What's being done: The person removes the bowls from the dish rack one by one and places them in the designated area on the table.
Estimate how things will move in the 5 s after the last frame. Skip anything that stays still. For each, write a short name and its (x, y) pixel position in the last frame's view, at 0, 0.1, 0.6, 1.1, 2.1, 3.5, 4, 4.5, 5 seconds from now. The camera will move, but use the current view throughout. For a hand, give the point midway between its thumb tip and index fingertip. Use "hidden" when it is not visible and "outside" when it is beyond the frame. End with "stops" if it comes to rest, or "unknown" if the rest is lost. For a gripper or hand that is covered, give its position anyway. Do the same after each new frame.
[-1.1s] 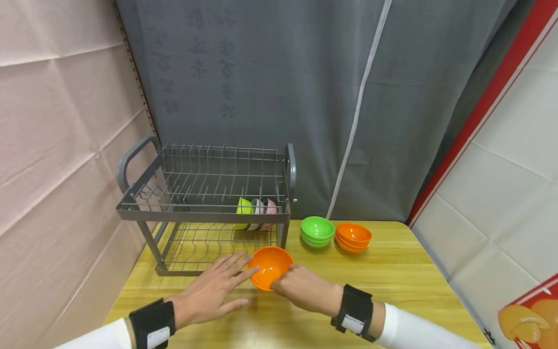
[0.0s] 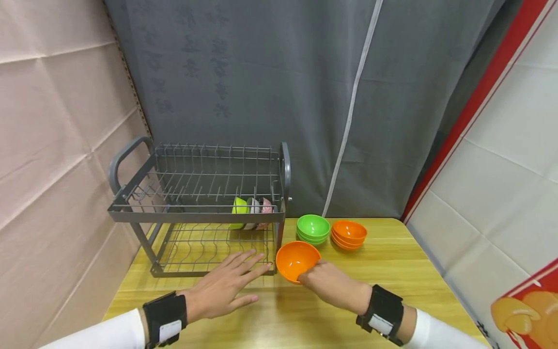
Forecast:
orange plastic bowl: (298, 262) (302, 260) (315, 255) (322, 251) (354, 217) (350, 227) stops
left hand: (266, 284) (269, 284) (280, 277) (293, 279) unknown
right hand: (308, 292) (311, 290) (323, 282) (329, 277) (356, 235) (325, 246) (309, 262) (295, 276) (281, 285)

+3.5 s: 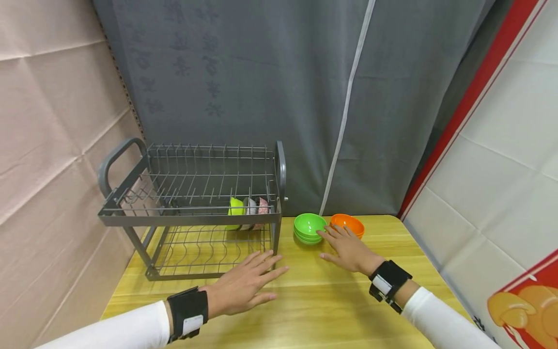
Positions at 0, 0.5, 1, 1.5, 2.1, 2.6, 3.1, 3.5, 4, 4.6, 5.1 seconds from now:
right hand: (322, 245) (306, 262) (292, 276) (278, 285) (260, 290) (254, 284) (250, 282) stops

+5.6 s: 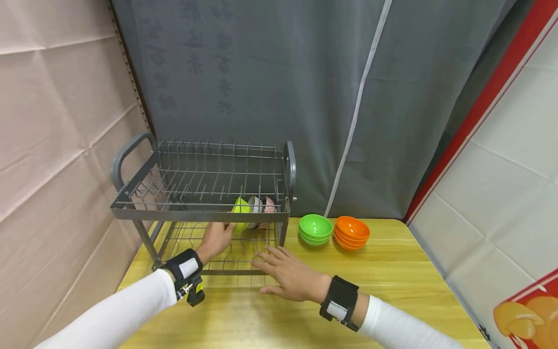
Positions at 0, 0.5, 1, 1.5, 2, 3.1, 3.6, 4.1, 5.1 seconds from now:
lime green plastic bowl: (240, 214) (238, 228) (236, 240) (242, 249) (249, 256) (260, 269) (269, 271) (280, 269) (306, 264)
left hand: (235, 219) (233, 236) (236, 253) (241, 269) (244, 283) (253, 296) (264, 302) (270, 303) (279, 301)
right hand: (256, 279) (259, 279) (260, 280) (255, 282) (254, 285) (269, 296) (276, 300) (288, 299) (313, 289)

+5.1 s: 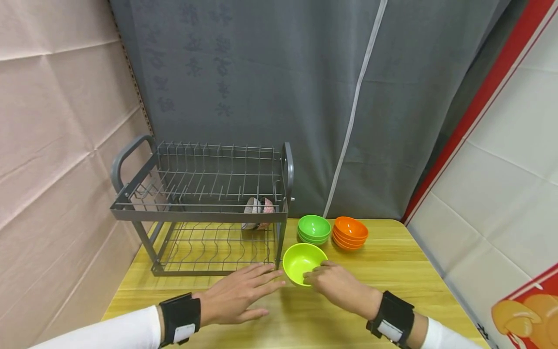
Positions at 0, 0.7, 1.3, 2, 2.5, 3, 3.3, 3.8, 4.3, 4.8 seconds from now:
lime green plastic bowl: (305, 264) (323, 259) (343, 253) (366, 253) (378, 255) (384, 256) stops
left hand: (278, 301) (288, 299) stops
right hand: (312, 288) (330, 281) (349, 278) (371, 278) (379, 279) (385, 277) (386, 275) (383, 275) (377, 268) (359, 266)

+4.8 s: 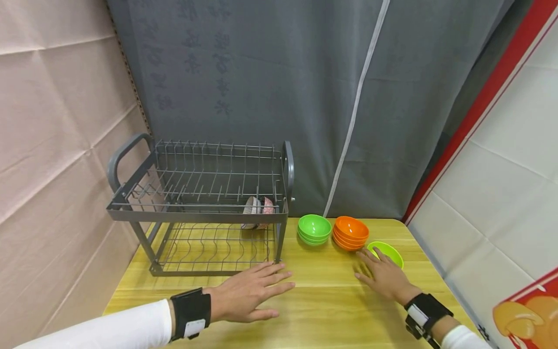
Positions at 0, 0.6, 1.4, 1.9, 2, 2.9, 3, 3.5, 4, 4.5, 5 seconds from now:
left hand: (289, 302) (285, 301) (279, 298) (271, 294) (269, 291) (255, 261) (253, 255) (249, 237) (251, 226) (252, 225) (248, 218)
right hand: (360, 266) (334, 275) (307, 284) (292, 289) (289, 291) (266, 289) (263, 286) (254, 276) (250, 278) (249, 279) (243, 279)

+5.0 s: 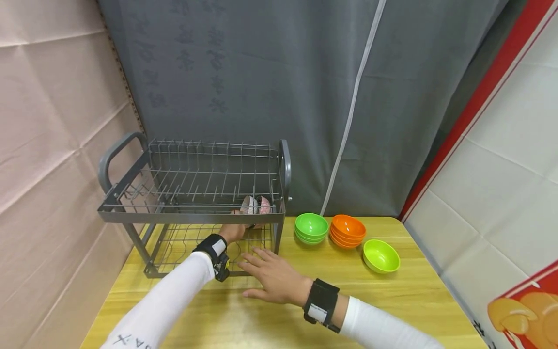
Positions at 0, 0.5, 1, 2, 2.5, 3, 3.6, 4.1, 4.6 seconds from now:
translucent ribbed lilac bowl: (248, 210) (250, 210) (248, 211) (240, 224) (233, 237) (238, 249) (244, 259) (246, 265) (248, 268)
left hand: (245, 218) (246, 215) (242, 214) (235, 228) (231, 248) (233, 262) (237, 278) (238, 287) (248, 298)
right hand: (241, 281) (242, 279) (247, 275) (246, 265) (245, 260) (241, 269) (250, 279) (255, 293) (261, 295)

